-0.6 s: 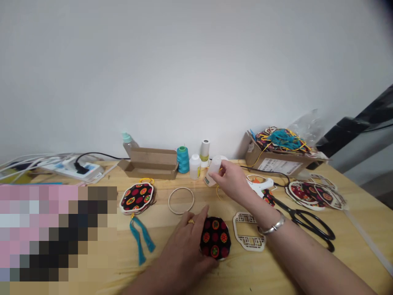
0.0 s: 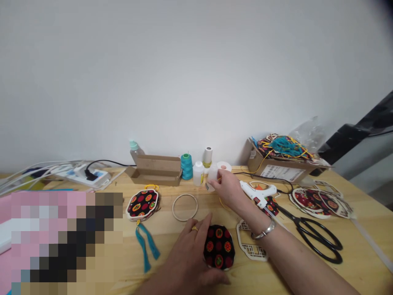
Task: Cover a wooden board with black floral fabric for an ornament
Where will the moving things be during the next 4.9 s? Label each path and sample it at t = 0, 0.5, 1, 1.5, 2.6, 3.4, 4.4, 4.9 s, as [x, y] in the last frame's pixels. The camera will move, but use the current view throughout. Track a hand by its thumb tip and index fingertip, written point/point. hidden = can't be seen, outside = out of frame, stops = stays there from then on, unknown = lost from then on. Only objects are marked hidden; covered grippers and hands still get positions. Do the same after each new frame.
teal thread spool: [187, 166] [187, 166] [187, 166] [187, 163] [197, 225] [199, 233] [195, 230] [209, 212]
small clear glue bottle: [212, 176] [212, 177] [212, 177] [212, 177] [213, 175] [208, 168] stops
left hand: [223, 278]/[211, 217] [187, 182]/[181, 162] [191, 161]/[178, 143] [190, 157]/[178, 141] [193, 216]/[170, 187] [192, 227]/[171, 196] [190, 223]/[170, 194] [195, 193]/[184, 173]
right hand: [212, 179]/[215, 180] [237, 215]/[236, 221] [256, 247]/[252, 254] [261, 252]/[257, 261] [212, 189]/[216, 186] [207, 185]/[205, 187] [196, 182]/[196, 192] [208, 222]/[205, 206]

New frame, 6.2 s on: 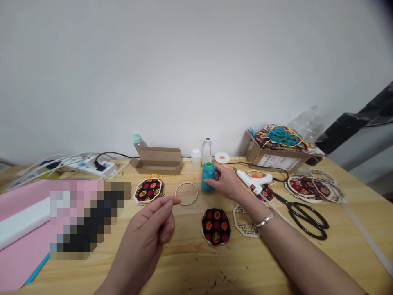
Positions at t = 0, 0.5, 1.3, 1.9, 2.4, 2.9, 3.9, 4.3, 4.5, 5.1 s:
left hand: [173, 200]/[179, 198] [186, 209]/[192, 207] [198, 214]/[205, 220] [199, 206]/[203, 212] [195, 198]/[200, 201] [206, 200]/[214, 203] [201, 197]/[205, 204] [200, 194]/[200, 210] [201, 194]/[204, 208] [204, 182]/[216, 171]
right hand: [207, 180]/[209, 175] [211, 193]/[213, 208] [254, 117]/[231, 135] [226, 193]/[215, 186] [211, 213]/[212, 227] [207, 180]/[208, 192] [228, 164]/[226, 171] [240, 157]/[233, 165] [240, 155]/[234, 165] [221, 182]/[216, 194]

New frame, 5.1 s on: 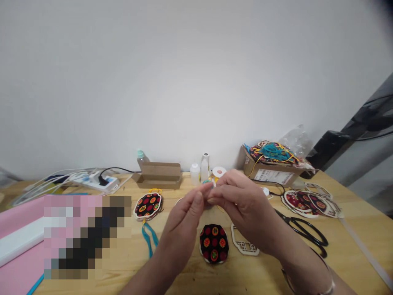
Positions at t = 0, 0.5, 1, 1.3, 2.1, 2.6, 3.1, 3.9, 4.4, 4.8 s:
black scissors: [303, 230] [303, 230] [303, 230] [303, 230] [266, 247] [241, 258] [228, 256] [231, 257] [250, 262] [273, 250]
left hand: [201, 196]/[212, 186] [210, 208]/[214, 215] [211, 217]/[212, 224] [216, 228]/[213, 233] [203, 217]/[204, 219] [204, 225]/[206, 223] [203, 227]/[206, 221] [206, 234]/[214, 226] [201, 231]/[205, 229] [193, 216]/[201, 219]
right hand: [215, 196]/[212, 207] [216, 201]/[215, 213] [216, 210]/[214, 218] [243, 210]/[238, 213] unknown

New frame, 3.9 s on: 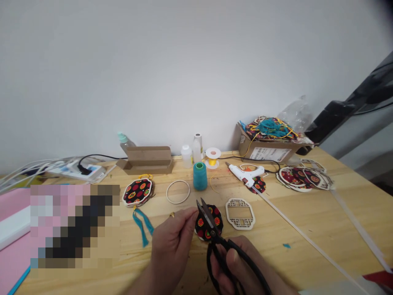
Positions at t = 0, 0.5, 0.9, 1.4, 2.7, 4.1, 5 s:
black scissors: [220, 244] [242, 243] [266, 224] [266, 229] stops
left hand: [196, 217]/[205, 209] [191, 215]/[196, 212] [182, 201]/[192, 202] [171, 205]/[192, 198] [199, 217]/[207, 211] [204, 203]/[203, 207] [205, 198]/[206, 202]
right hand: [230, 248]/[215, 272] [229, 246]/[242, 251] [269, 229]/[270, 227] [193, 215]/[189, 210] [208, 195]/[208, 208] [204, 285]/[202, 293] [202, 285]/outside

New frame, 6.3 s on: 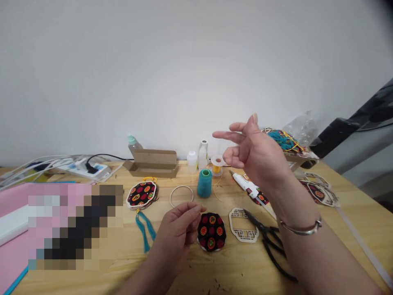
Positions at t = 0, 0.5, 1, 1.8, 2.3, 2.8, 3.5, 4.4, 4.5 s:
left hand: [204, 206]/[205, 211] [201, 214]/[202, 221] [203, 222]/[204, 226] [210, 228]/[213, 233] outside unknown
right hand: [255, 110]/[227, 126] [238, 150]/[232, 139] [213, 227]/[210, 238] [205, 221]/[207, 227] [196, 217]/[195, 222] [192, 230]/[191, 239] [196, 226]/[200, 233] [211, 223]/[211, 232] [210, 223]/[210, 231]

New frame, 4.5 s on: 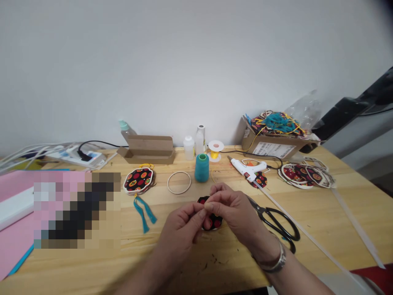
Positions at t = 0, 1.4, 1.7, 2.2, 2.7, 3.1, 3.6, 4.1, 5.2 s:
black scissors: [276, 223] [275, 229] [251, 233] [234, 229] [228, 224] [226, 222] [244, 236] [250, 210] [280, 231]
octagonal wooden lattice frame: [241, 204] [241, 204] [241, 204] [241, 204] [241, 204] [241, 204] [241, 204] [239, 188] [235, 178]
left hand: [210, 209]/[212, 220] [197, 196]/[199, 199] [199, 198]/[202, 201] [205, 207]/[209, 209] [204, 207]/[210, 207] [205, 206]/[211, 208] [197, 199]/[198, 203] [195, 200]/[195, 199] [185, 191]/[200, 188]
right hand: [206, 204]/[206, 212] [269, 237]/[266, 230] [248, 255]/[243, 243] [225, 250]/[234, 247] [215, 238]/[221, 238] [215, 239]/[228, 240] [240, 258]/[252, 251] [240, 221]/[252, 220] [206, 210]/[202, 200]

